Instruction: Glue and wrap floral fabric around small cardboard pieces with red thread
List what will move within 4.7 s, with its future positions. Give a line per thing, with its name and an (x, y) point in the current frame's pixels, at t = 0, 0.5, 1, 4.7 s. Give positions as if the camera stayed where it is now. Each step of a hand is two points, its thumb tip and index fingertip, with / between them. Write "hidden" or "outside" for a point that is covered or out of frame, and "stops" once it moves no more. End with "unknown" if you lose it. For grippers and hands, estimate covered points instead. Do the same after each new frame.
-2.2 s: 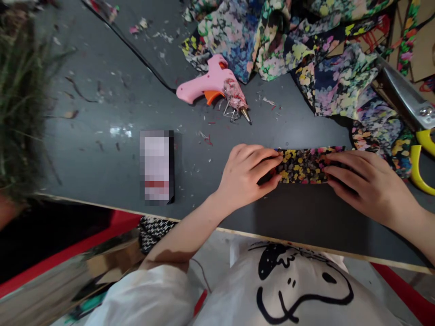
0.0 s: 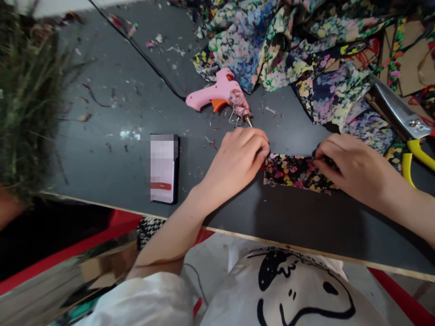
floral fabric piece with red thread tassel: (298, 172) (294, 163) (294, 147) (280, 172)
scissors with red and yellow handles: (415, 128) (415, 128) (415, 128) (377, 182)
left hand: (263, 149)/(265, 154) (276, 168)/(285, 149) (281, 172)/(296, 177) (292, 181)/(302, 179)
right hand: (311, 162)/(316, 163) (300, 169)/(305, 172) (290, 165)/(284, 168) (383, 214)/(364, 173)

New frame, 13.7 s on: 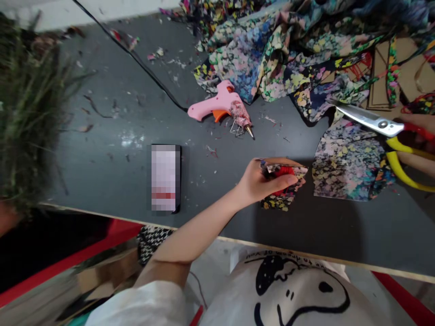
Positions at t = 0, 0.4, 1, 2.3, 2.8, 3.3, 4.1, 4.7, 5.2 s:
floral fabric piece with red thread tassel: (283, 185) (285, 182) (286, 188) (283, 160) (293, 174) (288, 186) (296, 177) (302, 196) (296, 161)
left hand: (302, 179)/(304, 170) (278, 150)/(310, 162) (280, 136)/(305, 165) (281, 172)/(296, 159) unknown

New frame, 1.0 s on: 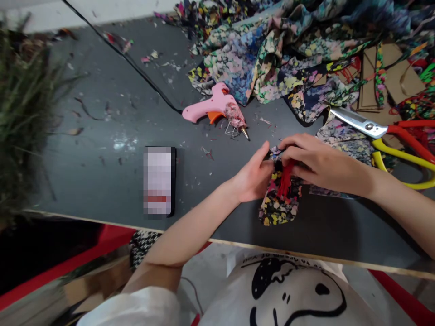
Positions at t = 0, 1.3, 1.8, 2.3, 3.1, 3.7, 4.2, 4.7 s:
floral fabric piece with red thread tassel: (281, 188) (277, 161) (285, 173) (282, 185) (289, 176) (294, 195) (290, 161) (288, 175)
left hand: (274, 137)/(299, 166) (275, 172)/(290, 159) unknown
right hand: (293, 167)/(286, 170) (319, 135)/(320, 164) (299, 166)/(312, 182) (286, 184)/(294, 195) (290, 175)/(299, 189) (294, 180)/(305, 198) (282, 180)/(299, 188) (285, 187)/(291, 195)

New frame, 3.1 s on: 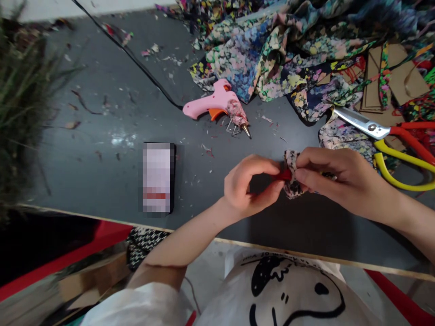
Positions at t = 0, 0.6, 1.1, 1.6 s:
floral fabric piece with red thread tassel: (292, 176) (297, 194) (293, 160) (290, 174)
left hand: (283, 185)/(281, 175) (293, 216)/(289, 216) (299, 182)/(300, 189) (256, 192)/(293, 146)
right hand: (293, 175)/(302, 188) (299, 179)/(309, 197) (286, 179)/(302, 188) (288, 187)/(293, 195)

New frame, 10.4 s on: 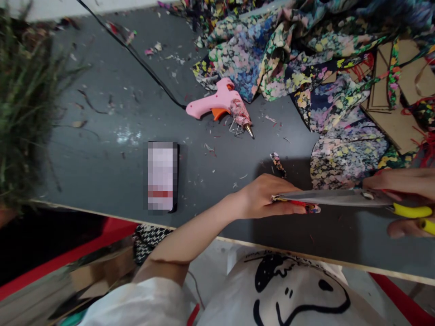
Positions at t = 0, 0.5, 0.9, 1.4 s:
floral fabric piece with red thread tassel: (296, 202) (286, 185) (281, 187) (288, 183)
scissors with red and yellow handles: (370, 197) (381, 143) (382, 140) (386, 133)
left hand: (304, 216)/(311, 210) (301, 183)/(311, 178) (295, 180)/(301, 179) (298, 177)/(290, 171)
right hand: (382, 227)/(357, 187) (372, 161)/(375, 133) unknown

